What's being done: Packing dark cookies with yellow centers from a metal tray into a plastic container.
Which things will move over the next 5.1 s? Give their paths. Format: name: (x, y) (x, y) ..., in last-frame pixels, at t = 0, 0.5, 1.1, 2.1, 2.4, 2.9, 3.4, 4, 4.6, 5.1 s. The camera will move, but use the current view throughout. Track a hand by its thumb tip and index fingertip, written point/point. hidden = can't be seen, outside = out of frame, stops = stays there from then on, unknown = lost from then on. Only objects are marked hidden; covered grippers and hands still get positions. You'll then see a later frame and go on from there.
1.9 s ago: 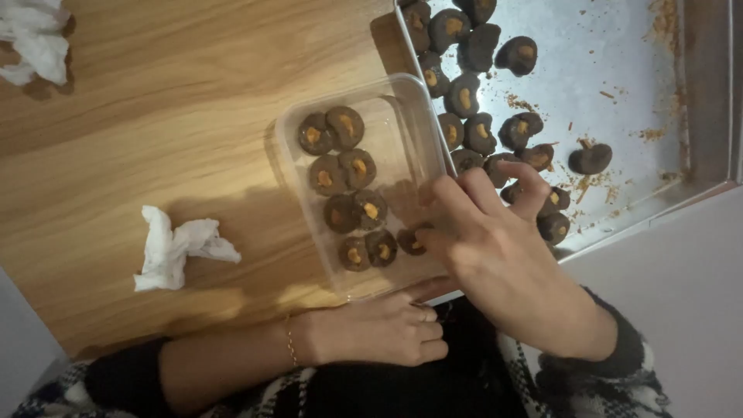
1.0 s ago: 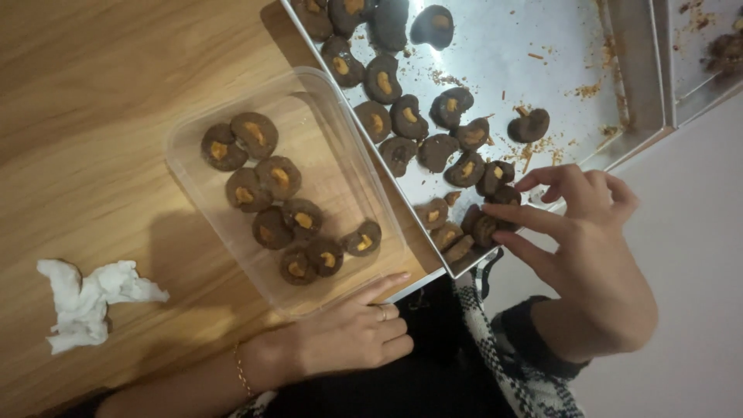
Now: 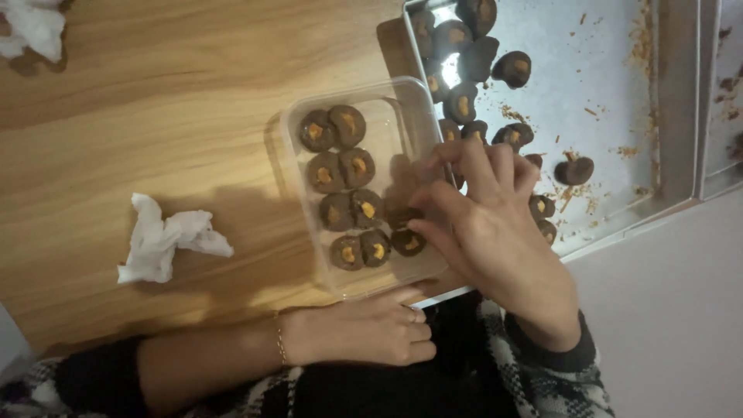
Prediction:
dark cookie with yellow center: (475, 232) (475, 232) (475, 232) (475, 232) (475, 232) (475, 232) (479, 234) (517, 234) (398, 183) (399, 189)
left hand: (419, 320)/(410, 344) (420, 328)/(415, 344) (422, 328)/(412, 344) (419, 328)/(406, 349) (412, 324)/(409, 346) (434, 337)/(417, 349) (434, 337)/(423, 348) (433, 318)/(418, 342) (428, 322)/(410, 341) (424, 321)/(409, 344)
right hand: (413, 226)/(425, 206) (426, 208)/(423, 188) (424, 211)/(396, 189) (530, 202)/(548, 164) (589, 215)/(605, 191) (515, 220)/(515, 199) (487, 245)/(484, 214) (497, 242)/(515, 223) (405, 201)/(405, 177) (410, 188)/(387, 175)

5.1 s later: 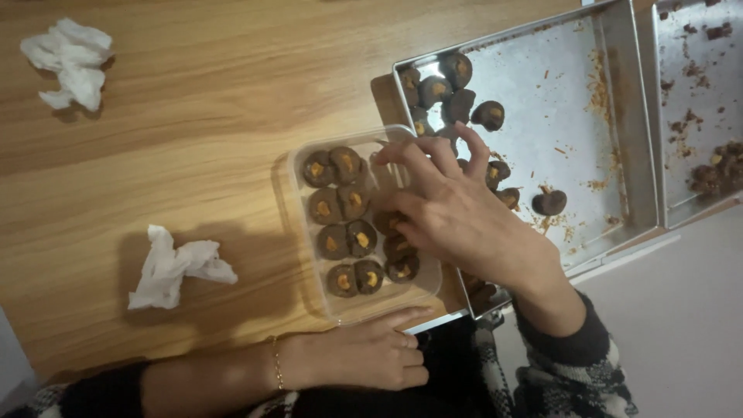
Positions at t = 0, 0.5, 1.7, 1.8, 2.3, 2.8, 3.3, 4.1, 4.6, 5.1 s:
dark cookie with yellow center: (479, 300) (479, 300) (479, 300) (479, 300) (481, 301) (479, 297) (484, 291) (485, 287) (535, 257) (541, 242)
right hand: (399, 221)/(379, 210) (556, 206)/(554, 187) (537, 266)/(546, 246) (540, 262)/(548, 246) (495, 305)/(496, 289) (486, 301)/(484, 288) (507, 285)/(502, 274) (485, 295)/(500, 291) (549, 263)/(555, 257) (512, 256)/(498, 248)

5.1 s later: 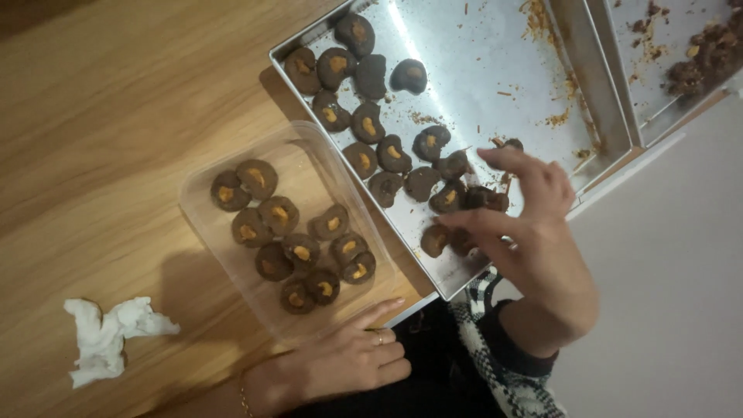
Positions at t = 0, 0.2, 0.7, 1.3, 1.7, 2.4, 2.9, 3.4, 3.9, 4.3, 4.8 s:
dark cookie with yellow center: (435, 239) (435, 239) (419, 247) (423, 255) (408, 241) (286, 207) (300, 205) (307, 200) (315, 200) (312, 201) (324, 200)
left hand: (384, 346)/(393, 367) (384, 343)/(395, 365) (392, 346)/(389, 367) (395, 338)/(389, 362) (396, 336)/(391, 359) (396, 340)/(382, 365) (398, 338)/(385, 365) (397, 340)/(387, 364) (390, 339)/(388, 365) (390, 353)/(384, 369) (402, 349)/(393, 370)
right hand: (467, 223)/(446, 220) (468, 219)/(442, 214) (435, 245)/(420, 219) (428, 264)/(439, 245) (430, 242)/(452, 220) (311, 207)/(306, 199) (317, 206)/(300, 203) (324, 192)/(298, 192) (321, 204)/(306, 194) (325, 205)/(307, 187) (531, 210)/(537, 198)

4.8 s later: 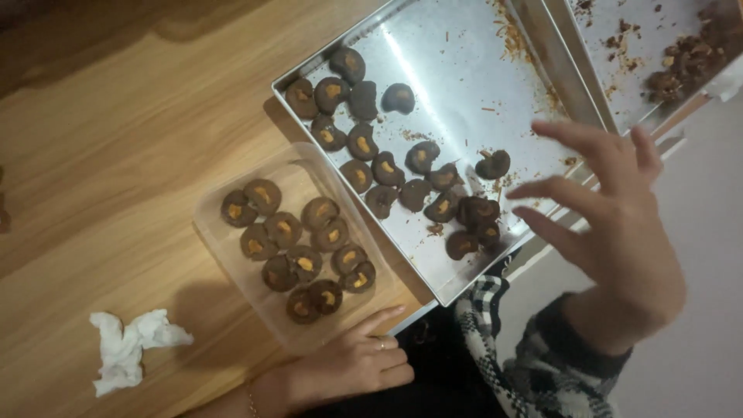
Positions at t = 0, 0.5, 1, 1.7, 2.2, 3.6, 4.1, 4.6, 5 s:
dark cookie with yellow center: (443, 176) (443, 176) (443, 176) (443, 176) (446, 178) (301, 183) stops
left hand: (403, 353)/(395, 375) (403, 361)/(403, 374) (409, 372)/(404, 375) (406, 363)/(407, 373) (404, 360)/(406, 373) (402, 342)/(401, 364) (407, 344)/(398, 366) (399, 342)/(395, 365) (401, 344)/(394, 366)
right hand: (515, 212)/(520, 200) (513, 226)/(523, 213) (508, 218)/(515, 189) (511, 214)/(514, 188) (464, 194)/(450, 162) (313, 196)/(286, 176) (316, 194)/(302, 180) (409, 106)/(394, 68) (404, 107)/(407, 78)

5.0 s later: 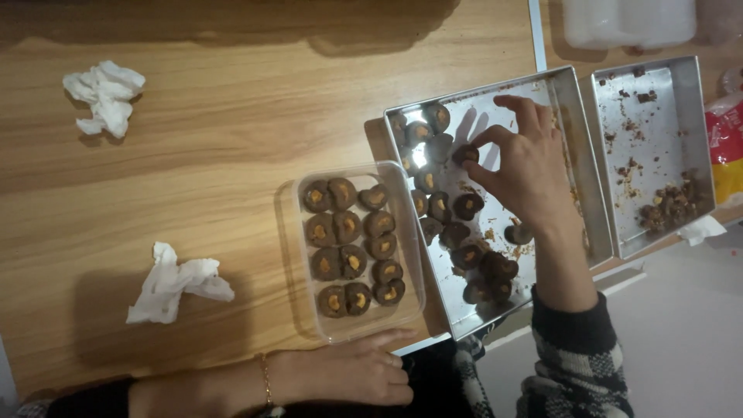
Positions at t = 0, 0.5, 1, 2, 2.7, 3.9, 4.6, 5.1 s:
dark cookie with yellow center: (466, 154) (468, 152) (370, 188) (363, 186) stops
right hand: (466, 168)/(476, 148) (464, 157)/(483, 149) (374, 179)/(380, 165) (369, 182)/(377, 172) (392, 272)/(391, 240) (520, 272)/(527, 250) (501, 295)/(509, 261) (503, 283)/(518, 264)

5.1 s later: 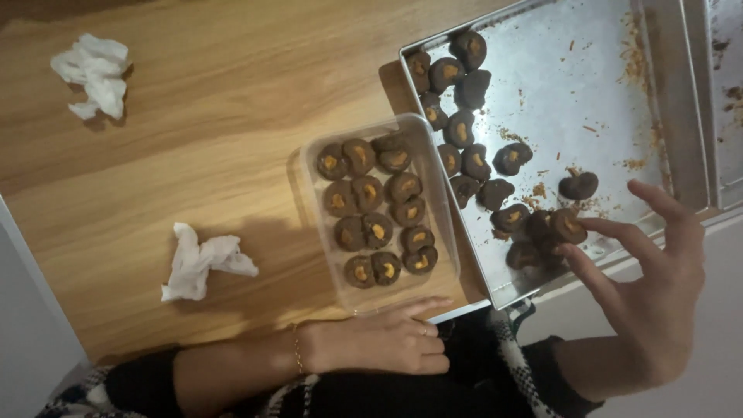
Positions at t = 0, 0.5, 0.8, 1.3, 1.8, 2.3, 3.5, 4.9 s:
dark cookie with yellow center: (567, 228) (480, 244) (381, 282) (368, 279) stops
dark cookie with yellow center: (522, 255) (522, 255) (522, 255) (522, 255) (522, 255) (522, 255) (513, 256) (508, 253)
right hand: (567, 244)/(588, 222) (477, 260)/(492, 232) (394, 297)/(385, 270) (381, 290)/(368, 274) (385, 292)/(368, 273) (578, 225)/(586, 209) (528, 254)/(530, 236) (517, 262)/(511, 237)

